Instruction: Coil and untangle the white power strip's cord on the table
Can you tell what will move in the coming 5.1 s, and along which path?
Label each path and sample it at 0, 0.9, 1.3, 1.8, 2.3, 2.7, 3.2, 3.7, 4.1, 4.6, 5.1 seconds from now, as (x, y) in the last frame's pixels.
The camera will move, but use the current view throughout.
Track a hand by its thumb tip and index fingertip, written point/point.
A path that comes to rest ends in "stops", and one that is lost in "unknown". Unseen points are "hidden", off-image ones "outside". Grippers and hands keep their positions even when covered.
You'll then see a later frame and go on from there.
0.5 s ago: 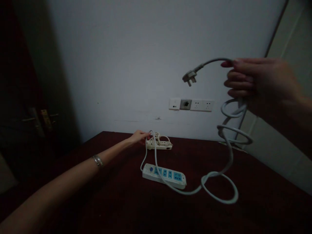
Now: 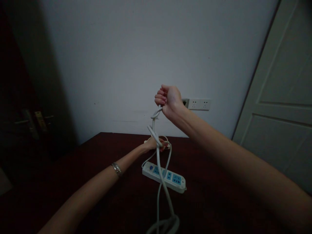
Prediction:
white power strip with blue sockets and cord: (164, 177) (165, 177) (167, 176) (168, 175) (161, 127) (174, 166) (166, 138) (148, 123) (162, 130) (171, 157) (165, 151)
left hand: (168, 145)/(167, 147) (153, 174)/(166, 160) (150, 182)/(164, 164) (149, 181)/(162, 167) (145, 135)/(153, 128) (159, 162)/(168, 151) (161, 138)/(160, 136) unknown
right hand: (161, 87)/(167, 89) (207, 113)/(215, 113) (204, 116)/(210, 118) (200, 121)/(204, 123) (211, 118)/(214, 121) (202, 83)/(207, 86) (234, 33)/(246, 30) (222, 141)/(221, 144) (203, 137)/(203, 140) (187, 122)/(187, 123) (187, 124)/(186, 128)

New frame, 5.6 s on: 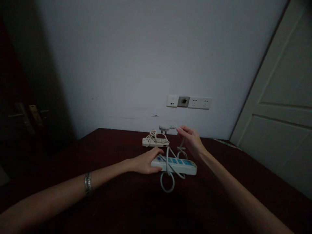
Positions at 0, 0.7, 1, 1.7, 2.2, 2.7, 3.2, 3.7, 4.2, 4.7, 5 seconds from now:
white power strip with blue sockets and cord: (173, 165) (177, 179) (177, 178) (178, 178) (172, 180) (168, 175) (171, 163) (180, 170) (170, 158) (177, 173) (179, 170)
left hand: (160, 170)/(165, 156) (165, 171)/(175, 166) (164, 168)/(170, 167) (169, 166)/(173, 165) (174, 166)/(175, 165) (171, 158)/(171, 160) (168, 174)/(172, 160) (165, 168)/(177, 167) (164, 165)/(172, 169) (161, 169)/(176, 171) (164, 164)/(172, 161)
right hand: (177, 128)/(178, 131) (200, 149)/(200, 157) (195, 154)/(189, 155) (186, 170)/(181, 176) (175, 177)/(180, 176) (173, 170)/(170, 163) (174, 150)/(172, 144) (178, 124)/(179, 129) (204, 115)/(202, 117) (200, 119)/(198, 120) (212, 107)/(208, 110)

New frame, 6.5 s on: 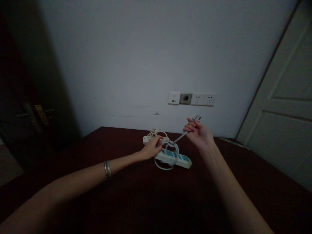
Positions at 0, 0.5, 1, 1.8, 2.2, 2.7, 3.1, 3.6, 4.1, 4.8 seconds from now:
white power strip with blue sockets and cord: (173, 159) (176, 161) (176, 163) (179, 168) (194, 181) (188, 177) (178, 172) (171, 192) (154, 152) (161, 138)
left hand: (161, 146)/(164, 140) (166, 149)/(177, 147) (173, 150)/(177, 151) (171, 156)/(174, 158) (187, 175)/(181, 160) (176, 184)/(175, 162) (166, 180)/(166, 157) (144, 203)/(155, 174) (145, 158)/(145, 144) (161, 143)/(156, 134)
right hand: (193, 121)/(191, 119) (190, 120)/(185, 118) (189, 120)/(183, 118) (204, 110)/(196, 109) (206, 109)/(199, 108) (220, 115)/(218, 112) (221, 128)/(222, 124) (232, 130)/(239, 130) (261, 107)/(263, 101) (166, 130)/(170, 138)

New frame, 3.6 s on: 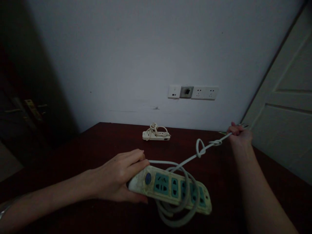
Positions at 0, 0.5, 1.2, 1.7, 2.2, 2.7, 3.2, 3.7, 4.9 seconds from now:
white power strip with blue sockets and cord: (172, 189) (154, 148) (161, 134) (165, 144) (162, 143) (156, 144) stops
left hand: (144, 203)/(155, 172) (145, 155)/(145, 140) (161, 139)/(156, 130) (161, 147)/(160, 137) (152, 144)/(152, 136) (147, 147)/(147, 139) (131, 140)/(136, 136) stops
right hand: (235, 124)/(242, 125) (271, 100)/(276, 92) (167, 126)/(170, 134) (163, 133)/(171, 136) (171, 135)/(173, 145) (167, 139)/(167, 141) (187, 136)/(185, 139) (190, 147)/(188, 145) (184, 140)/(182, 139)

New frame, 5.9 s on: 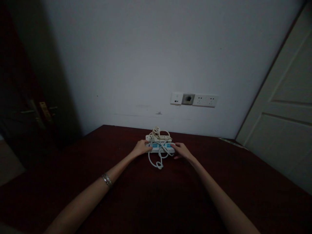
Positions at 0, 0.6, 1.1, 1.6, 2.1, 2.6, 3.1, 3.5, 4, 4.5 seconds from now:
white power strip with blue sockets and cord: (160, 148) (167, 134) (178, 122) (175, 129) (177, 129) (177, 129) (176, 126) (176, 122) (173, 124) (166, 127)
left hand: (151, 148)/(149, 144) (146, 132)/(145, 129) (141, 122)/(141, 118) (139, 121)/(138, 117) (145, 129)/(149, 124) (156, 147)/(161, 149) (155, 140)/(156, 145) (158, 135)/(159, 139) (158, 130)/(160, 137) (160, 135)/(158, 140)
right hand: (170, 145)/(170, 146) (182, 133)/(181, 132) (195, 126)/(193, 123) (193, 125)/(190, 120) (194, 125)/(191, 121) (195, 123)/(192, 121) (194, 119)/(192, 114) (194, 121)/(193, 112) (183, 129)/(180, 119) (174, 136)/(169, 126)

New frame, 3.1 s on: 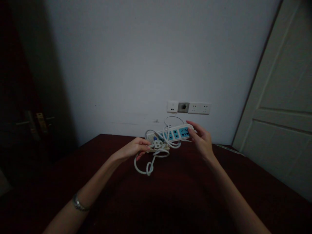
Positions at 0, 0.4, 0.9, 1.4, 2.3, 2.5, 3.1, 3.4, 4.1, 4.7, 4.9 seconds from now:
white power strip with blue sockets and cord: (172, 135) (171, 131) (168, 133) (162, 136) (161, 143) (159, 143) (161, 141) (161, 140) (160, 143) (157, 149) (156, 152)
left hand: (151, 150)/(153, 155) (154, 145)/(155, 148) (154, 139)/(157, 146) (156, 144)/(155, 149) (152, 146)/(153, 143) (151, 143)/(149, 140) (150, 142)/(141, 135) (150, 141)/(141, 134) (150, 149)/(150, 142) (151, 139)/(151, 135) (155, 130)/(152, 126)
right hand: (188, 128)/(186, 123) (187, 130)/(186, 122) (177, 138)/(174, 128) (170, 145)/(164, 135) (169, 140)/(170, 135) (167, 141)/(168, 136) (170, 139)/(171, 135) (170, 138)/(172, 135) (167, 140)/(169, 137) (166, 141)/(166, 136) (167, 141)/(165, 136)

